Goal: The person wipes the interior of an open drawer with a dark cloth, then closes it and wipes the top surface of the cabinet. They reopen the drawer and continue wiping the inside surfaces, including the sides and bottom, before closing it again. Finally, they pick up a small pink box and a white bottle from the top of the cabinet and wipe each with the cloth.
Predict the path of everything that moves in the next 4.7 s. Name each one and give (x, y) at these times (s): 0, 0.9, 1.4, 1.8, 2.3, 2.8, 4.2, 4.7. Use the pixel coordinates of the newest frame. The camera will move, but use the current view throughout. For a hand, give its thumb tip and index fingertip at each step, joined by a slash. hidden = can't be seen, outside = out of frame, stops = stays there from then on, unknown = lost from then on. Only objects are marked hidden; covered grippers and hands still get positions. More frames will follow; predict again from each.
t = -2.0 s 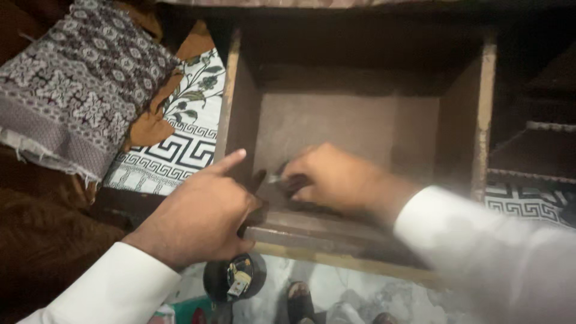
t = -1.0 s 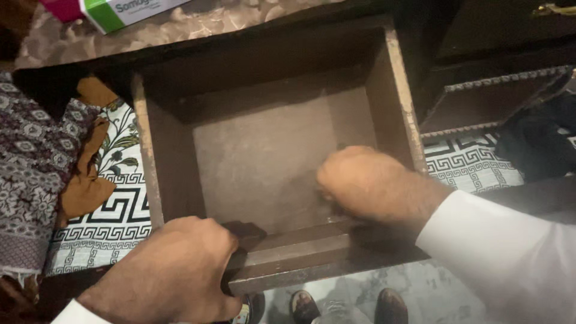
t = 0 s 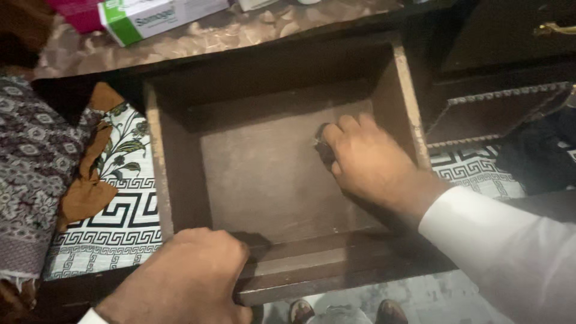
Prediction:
small dark brown cloth: (324, 146) (193, 175) (197, 126) (192, 116) (174, 101) (182, 144) (181, 146) (157, 185)
left hand: (241, 313)/(225, 286) (158, 175)/(159, 144) (161, 178)/(161, 148) (160, 178)/(161, 146) (161, 179)/(162, 149) (157, 177)/(167, 147) (152, 175)/(172, 146) (97, 175)/(160, 159)
right hand: (341, 169)/(336, 146) (192, 182)/(187, 140) (193, 139)/(189, 110) (183, 133)/(181, 116) (176, 125)/(181, 105) (176, 158)/(173, 150) (168, 160)/(180, 138) (218, 224)/(167, 210)

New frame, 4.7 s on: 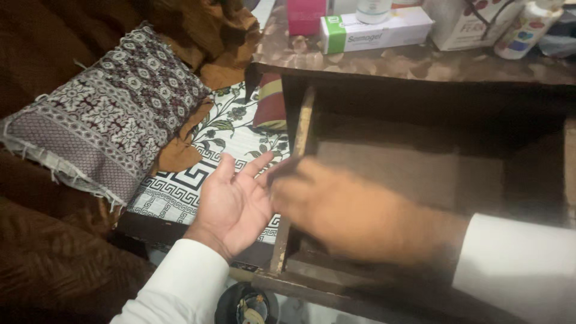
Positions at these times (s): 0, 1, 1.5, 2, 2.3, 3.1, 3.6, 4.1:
small dark brown cloth: (283, 173) (279, 172) (371, 276) (380, 281) (344, 289) (384, 296) (417, 301) (430, 308)
left hand: (232, 149)/(284, 150) (246, 171)/(278, 171) (315, 301)/(268, 220) (315, 296)/(255, 218) (309, 293)/(251, 213) (302, 294)/(251, 216) (335, 315)/(334, 255) outside/(419, 283)
right hand: (326, 226)/(285, 198) (302, 203)/(284, 190) (370, 292)/(334, 263) (382, 298)/(355, 281) (363, 315)/(320, 283) outside/(359, 295) outside/(421, 317) outside/(443, 303)

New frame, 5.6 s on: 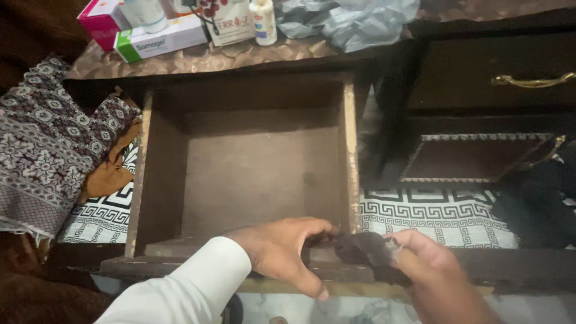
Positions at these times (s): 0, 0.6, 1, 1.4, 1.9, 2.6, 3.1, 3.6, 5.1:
small dark brown cloth: (369, 252) (366, 235) (394, 207) (356, 170) (358, 123) (363, 150) (371, 192) (336, 182) (171, 142)
left hand: (321, 298)/(331, 229) (365, 216)/(329, 168) (362, 188)/(335, 168) (354, 187)/(327, 158) (356, 192)/(332, 157) (359, 195)/(329, 165) (359, 189)/(331, 161) (299, 159)/(314, 158) (165, 140)/(175, 140)
right hand: (393, 252)/(380, 245) (365, 220)/(349, 211) (404, 204)/(394, 191) (356, 183)/(356, 171) (352, 140)/(362, 115) (357, 162)/(362, 140) (368, 207)/(371, 189) (331, 205)/(334, 173) (152, 194)/(174, 163)

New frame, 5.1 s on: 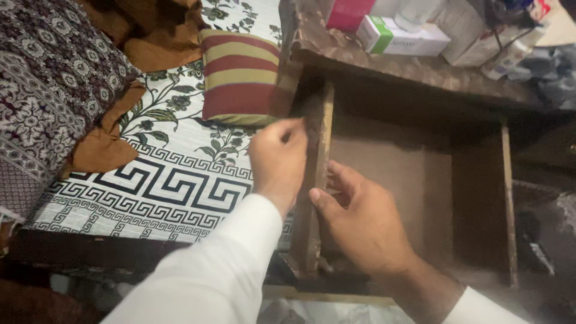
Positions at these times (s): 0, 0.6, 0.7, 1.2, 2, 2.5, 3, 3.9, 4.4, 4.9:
small dark brown cloth: (299, 133) (294, 119) (286, 136) (286, 148) (309, 130) (293, 171) (277, 227) (261, 247) (254, 276) (281, 237)
brown wooden drawer with gold handle: (409, 193) (409, 193) (409, 193) (409, 193) (409, 193) (409, 193) (409, 193) (409, 193) (392, 193) (414, 187)
left hand: (300, 130)/(298, 130) (294, 127)/(285, 101) (289, 138)/(284, 113) (291, 142)/(289, 129) (300, 141)/(305, 118) (293, 171)/(296, 149) (286, 219)/(288, 196) (257, 248)/(259, 238) (265, 284)/(251, 257) (272, 239)/(270, 214)
right hand: (313, 194)/(321, 160) (301, 195)/(313, 162) (301, 195)/(315, 163) (307, 196)/(317, 164) (308, 194)/(316, 163) (312, 194)/(310, 164) (314, 190)/(316, 164) (312, 191)/(311, 167) (378, 306)/(363, 248) (439, 256)/(428, 219)

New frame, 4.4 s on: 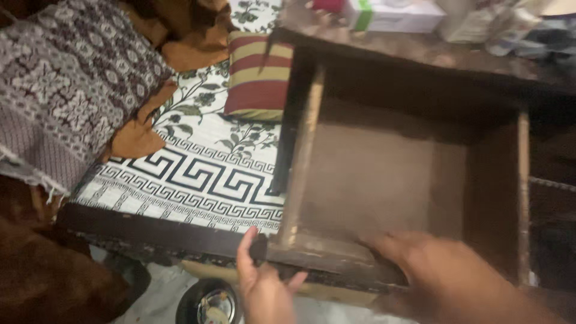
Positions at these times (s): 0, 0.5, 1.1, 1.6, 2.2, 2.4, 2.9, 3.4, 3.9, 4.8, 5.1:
small dark brown cloth: (260, 249) (280, 206) (367, 222) outside (364, 120) (500, 150) (385, 130) (502, 156) (291, 118) (301, 113) (495, 151)
brown wooden drawer with gold handle: (407, 180) (446, 175) (483, 153) (468, 139) (475, 123) (464, 134) (480, 132) (471, 136) (471, 139) (469, 133) (503, 123)
left hand: (270, 258)/(259, 232) (269, 207)/(270, 184) (354, 194)/(333, 198) (426, 184)/(412, 182) (353, 151)/(331, 121) (352, 152)/(329, 122) (352, 153)/(329, 121) (356, 146)/(309, 113) (311, 131)/(311, 115) (309, 140)/(310, 118) (334, 133)/(342, 104)
right hand: (379, 291)/(371, 234) (443, 242)/(440, 206) (457, 197)/(487, 160) (552, 212)/(573, 172) (387, 157)/(396, 131) (523, 166)/(516, 151) (420, 188)/(408, 131) (488, 169)/(512, 148) (318, 143)/(305, 104) (330, 150)/(321, 113) (502, 171)/(505, 137)

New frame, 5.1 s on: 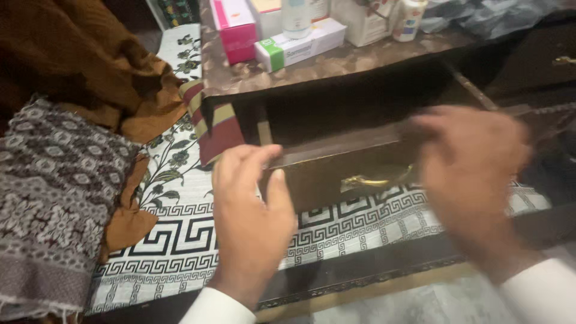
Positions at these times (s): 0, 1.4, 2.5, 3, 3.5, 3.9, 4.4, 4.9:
small dark brown cloth: (414, 135) (476, 157) (493, 167) (460, 175) (457, 171) (497, 157) (475, 164) (449, 165)
brown wooden drawer with gold handle: (383, 137) (384, 140) (394, 133) (399, 137) (396, 136) (397, 135) (396, 137) (382, 140)
left hand: (286, 176)/(282, 153) (431, 158)/(420, 153) (429, 145)/(421, 131) (434, 145)/(424, 134) (429, 141)/(420, 132) (430, 141)/(422, 131) (434, 146)/(417, 135) (357, 176)/(339, 160)
right hand: (427, 147)/(415, 123) (485, 156)/(492, 155) (484, 156)/(504, 160) (474, 162)/(469, 176) (480, 152)/(474, 157) (479, 151)/(480, 156) (470, 149)/(471, 151) (430, 168)/(455, 160)

